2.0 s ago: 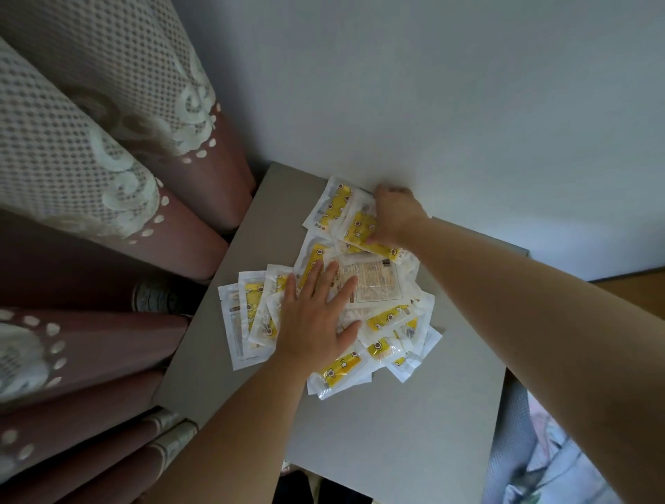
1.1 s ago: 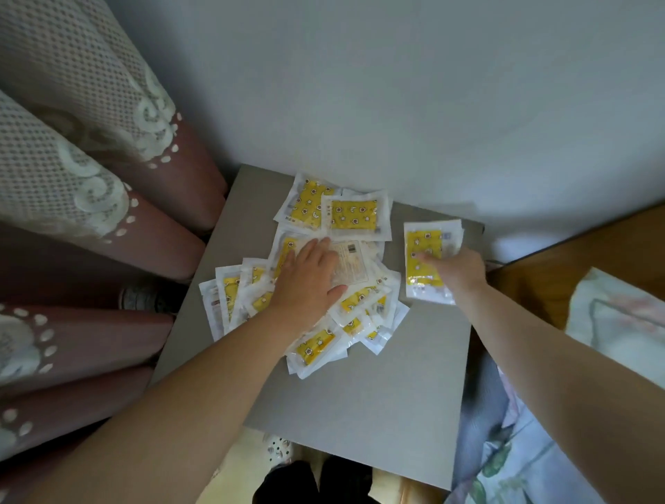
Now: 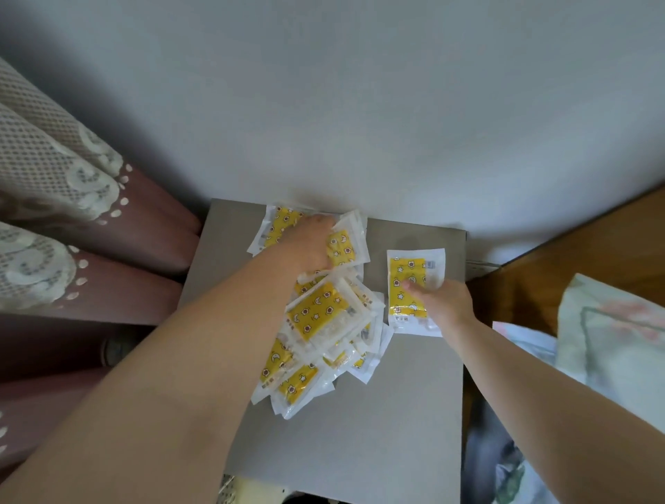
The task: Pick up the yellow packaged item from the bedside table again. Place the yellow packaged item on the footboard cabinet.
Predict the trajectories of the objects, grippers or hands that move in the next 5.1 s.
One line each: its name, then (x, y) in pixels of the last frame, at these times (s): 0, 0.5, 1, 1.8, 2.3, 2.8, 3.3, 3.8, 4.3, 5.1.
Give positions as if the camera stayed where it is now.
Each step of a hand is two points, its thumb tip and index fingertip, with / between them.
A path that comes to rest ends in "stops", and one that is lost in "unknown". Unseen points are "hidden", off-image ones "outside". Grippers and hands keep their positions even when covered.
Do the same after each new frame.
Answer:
bunch of yellow-and-white packets: (415, 290) (414, 288) (431, 309) outside outside hidden hidden hidden hidden hidden
bunch of yellow-and-white packets: (339, 245) (332, 248) (336, 299) outside outside hidden hidden hidden hidden hidden
left hand: (332, 264)/(330, 228) (307, 252)/(313, 233) (341, 303)/(334, 289) outside outside unknown
right hand: (401, 277)/(411, 286) (400, 275)/(410, 281) (425, 306)/(417, 299) outside outside unknown

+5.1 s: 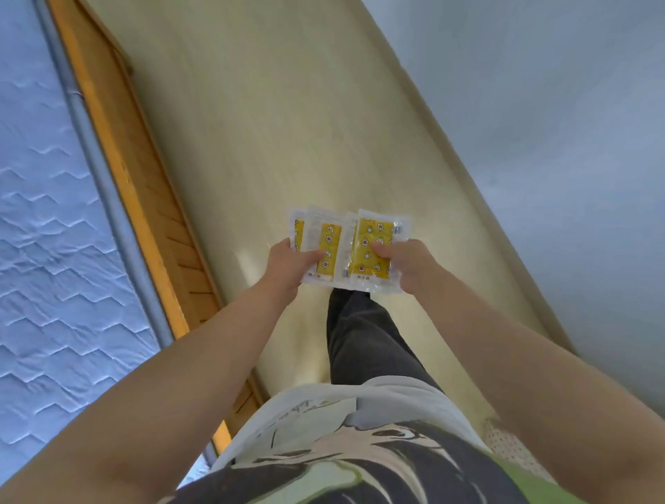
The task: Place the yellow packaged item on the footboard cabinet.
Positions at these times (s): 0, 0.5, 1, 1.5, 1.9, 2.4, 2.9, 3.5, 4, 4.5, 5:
bunch of yellow-and-white packets: (375, 249) (239, 69) outside outside outside outside outside outside outside outside outside
bunch of yellow-and-white packets: (324, 247) (192, 78) outside outside outside outside outside outside outside outside outside
left hand: (325, 257)/(319, 244) (195, 75)/(185, 76) outside outside outside outside outside outside outside outside outside
right hand: (367, 249)/(370, 244) (223, 60)/(230, 66) outside outside outside outside outside outside outside outside outside

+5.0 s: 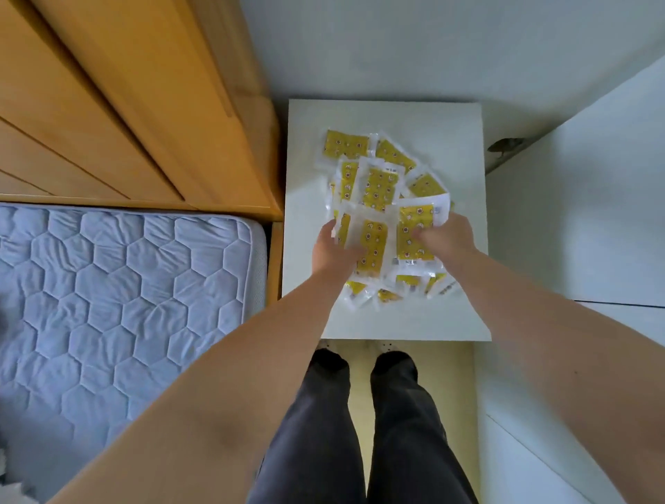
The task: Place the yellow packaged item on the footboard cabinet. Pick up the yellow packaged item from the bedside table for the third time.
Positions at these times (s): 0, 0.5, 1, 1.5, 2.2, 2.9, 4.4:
bunch of yellow-and-white packets: (418, 233) (404, 220) (421, 244) hidden hidden hidden hidden
bunch of yellow-and-white packets: (367, 243) (369, 235) (385, 255) hidden hidden hidden hidden
left hand: (364, 249)/(339, 221) (375, 254)/(352, 218) (361, 246)/(327, 196) unknown
right hand: (414, 230)/(420, 224) (410, 232)/(430, 198) (382, 222)/(380, 173) outside unknown

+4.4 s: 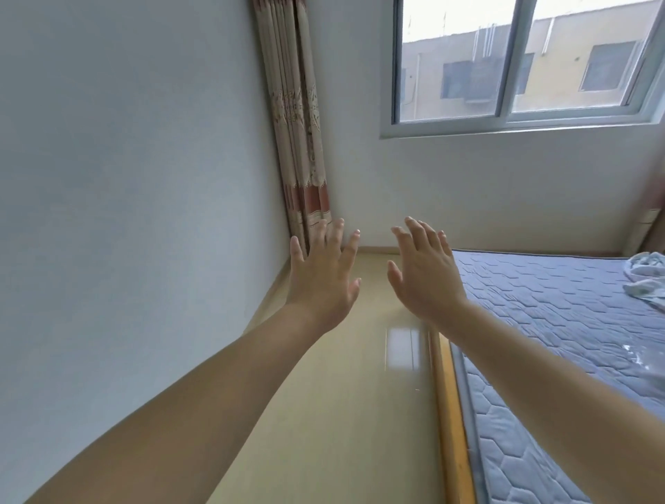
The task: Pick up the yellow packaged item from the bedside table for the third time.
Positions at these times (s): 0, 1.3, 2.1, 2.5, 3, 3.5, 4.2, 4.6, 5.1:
left hand: (360, 272)/(353, 224) (365, 161)/(366, 145) (444, 135)/(450, 125) (483, 130)/(495, 125) (550, 129)/(566, 126) (652, 133)/outside outside outside outside
right hand: (392, 266)/(398, 231) (377, 161)/(384, 150) (452, 130)/(463, 129) (492, 134)/(505, 132) (556, 131)/(572, 131) (663, 130)/outside outside outside outside

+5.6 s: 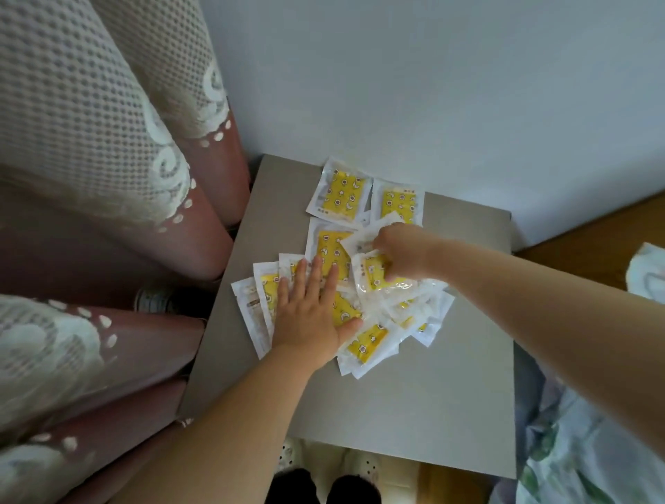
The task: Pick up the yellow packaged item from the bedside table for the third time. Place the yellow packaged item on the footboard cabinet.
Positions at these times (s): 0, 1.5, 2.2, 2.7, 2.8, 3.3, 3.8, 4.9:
bunch of yellow-and-white packets: (384, 270) (486, 287) (488, 285) (472, 283) (470, 283) (480, 279) (513, 348) outside
bunch of yellow-and-white packets: hidden (426, 269) (401, 261) (356, 270) (357, 272) (376, 276) (433, 346) outside
left hand: (361, 311)/(332, 257) (421, 270)/(409, 225) (394, 251)/(398, 260) (355, 262)/(332, 233) (355, 267)/(332, 245) (388, 267)/(367, 250) (438, 344)/(427, 325) outside
right hand: (384, 273)/(377, 248) (486, 276)/(479, 283) (488, 275)/(487, 277) (474, 268)/(482, 271) (472, 269)/(480, 272) (475, 267)/(472, 266) (510, 336)/(495, 331) outside

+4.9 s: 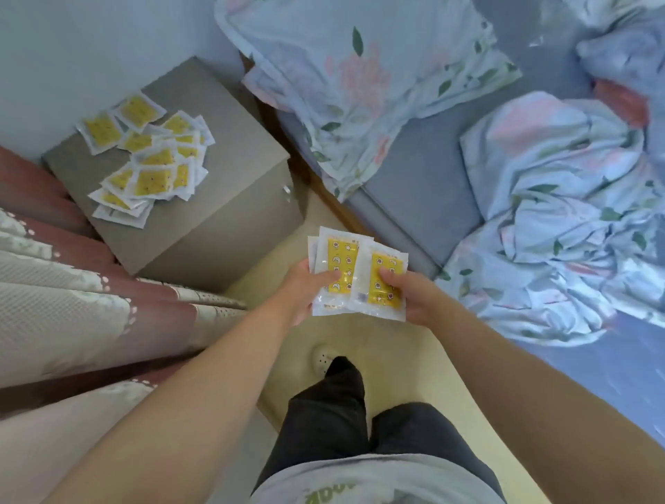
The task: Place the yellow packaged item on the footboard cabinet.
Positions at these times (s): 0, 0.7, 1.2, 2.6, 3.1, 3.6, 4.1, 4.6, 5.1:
bunch of yellow-and-white packets: (381, 281) outside outside outside outside outside outside outside outside
bunch of yellow-and-white packets: (340, 270) outside outside outside outside outside outside outside outside
left hand: (341, 274)/(342, 261) outside outside outside outside outside outside outside outside
right hand: (375, 274)/(367, 273) outside outside outside outside outside outside outside outside

